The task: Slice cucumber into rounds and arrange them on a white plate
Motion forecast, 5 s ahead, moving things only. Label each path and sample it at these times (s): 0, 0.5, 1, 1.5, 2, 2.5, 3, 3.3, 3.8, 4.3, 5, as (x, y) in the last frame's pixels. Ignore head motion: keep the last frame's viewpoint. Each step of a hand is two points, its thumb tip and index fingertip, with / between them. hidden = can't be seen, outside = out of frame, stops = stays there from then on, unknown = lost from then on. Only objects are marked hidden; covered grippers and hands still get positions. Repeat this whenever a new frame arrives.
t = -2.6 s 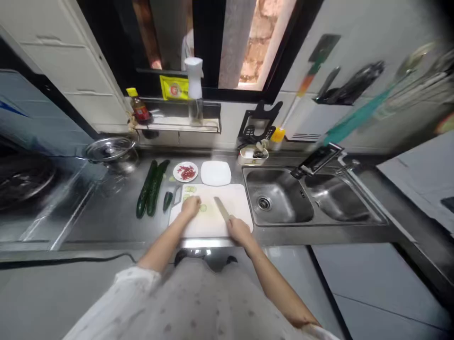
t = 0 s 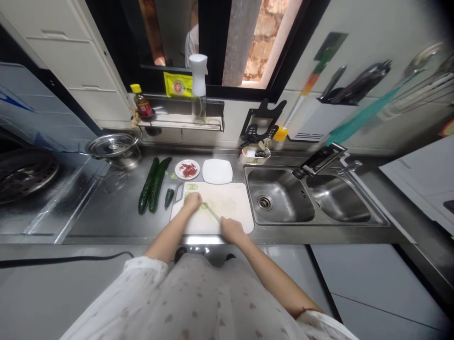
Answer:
cucumber round: (204, 206) (204, 205) (204, 205) (204, 205) (203, 205) (204, 205) (204, 206) (205, 206) (206, 207) (196, 208) (187, 206)
left hand: (199, 201)/(200, 201) (199, 201)/(199, 200) (199, 200)/(199, 200) (199, 200)/(199, 200) (199, 200)/(199, 200) (199, 200)/(199, 200) (200, 201)/(200, 202) (205, 204)/(204, 201) (203, 205)/(203, 205) (195, 208)/(193, 209) (182, 206)/(183, 204)

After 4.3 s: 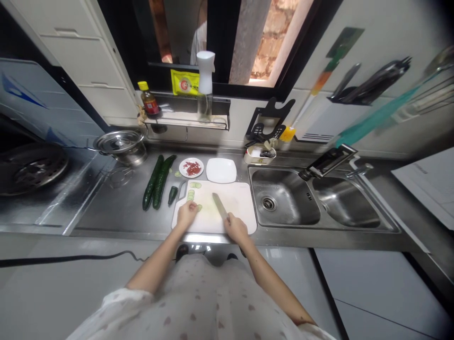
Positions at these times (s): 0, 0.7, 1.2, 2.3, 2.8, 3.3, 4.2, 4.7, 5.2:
cucumber round: (199, 207) (190, 204) hidden hidden hidden (188, 204) stops
cucumber round: hidden hidden hidden (198, 185) (208, 197) (209, 200) stops
left hand: (198, 206)/(196, 208) (185, 203)/(186, 202) (191, 195)/(192, 193) (196, 185)/(198, 183) (202, 196)/(205, 193) stops

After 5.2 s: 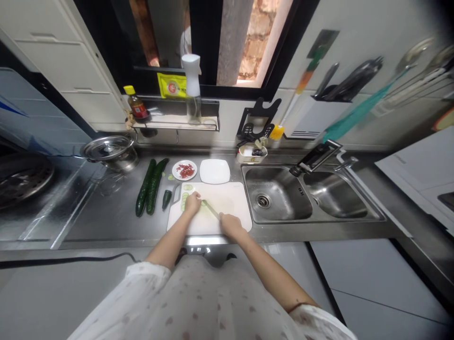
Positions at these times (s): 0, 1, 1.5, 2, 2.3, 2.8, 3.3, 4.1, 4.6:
cucumber round: (204, 202) (203, 202) (204, 203) (203, 202) (204, 203) (204, 202) (204, 202) (204, 205) (187, 210)
left hand: (198, 200)/(199, 197) (198, 200)/(199, 197) (198, 200)/(199, 196) (199, 200)/(200, 196) (198, 200)/(200, 197) (198, 200)/(200, 196) (201, 203)/(202, 200) (203, 205)/(202, 205) (184, 210)/(185, 210)

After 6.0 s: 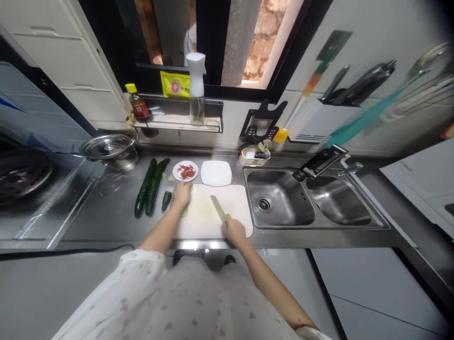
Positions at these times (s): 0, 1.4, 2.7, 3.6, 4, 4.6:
kitchen knife: (220, 211) (218, 213) (213, 218) stops
cucumber round: (190, 187) (204, 204) stops
left hand: (188, 189)/(192, 185) (201, 204)/(201, 203) stops
right hand: (226, 222)/(226, 220) (227, 224)/(225, 222) (222, 233)/(219, 229) (220, 230)/(218, 228) stops

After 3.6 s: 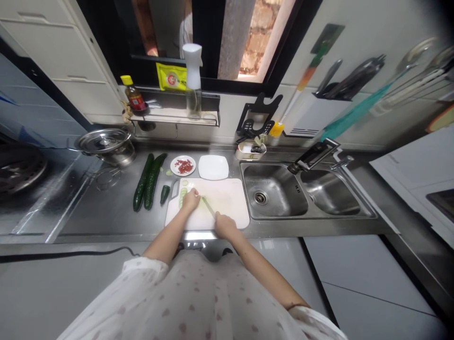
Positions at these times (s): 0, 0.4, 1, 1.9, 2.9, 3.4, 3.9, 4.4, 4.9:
kitchen knife: (211, 209) (211, 208) (211, 208) (210, 206) (212, 207) (213, 209) (224, 207) (224, 204) (223, 203)
cucumber round: (203, 199) (202, 199) (202, 198) (202, 198) (202, 198) (203, 198) (203, 198) (204, 197) (192, 202)
right hand: (219, 221)/(216, 219) (218, 220)/(215, 218) (218, 219)/(215, 217) (219, 219)/(216, 215) (222, 218)/(219, 216) (223, 221)/(220, 219) (230, 218)/(229, 215) (229, 214)/(229, 211) (228, 214)/(228, 211)

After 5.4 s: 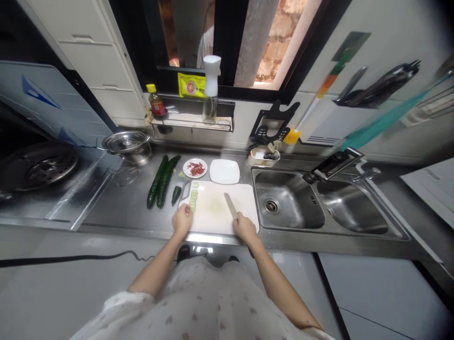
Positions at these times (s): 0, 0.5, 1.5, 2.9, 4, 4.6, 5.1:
kitchen knife: (232, 208) (231, 207) (231, 208) (226, 212) stops
cucumber round: (195, 184) (195, 184) (196, 184) (213, 202) stops
left hand: (189, 210)/(189, 209) (190, 203)/(190, 199) (196, 183)/(196, 183) (210, 201)/(210, 201) stops
right hand: (237, 220)/(237, 218) (237, 219)/(236, 218) (237, 219)/(236, 218) (233, 223)/(232, 223) (229, 225)/(227, 224) stops

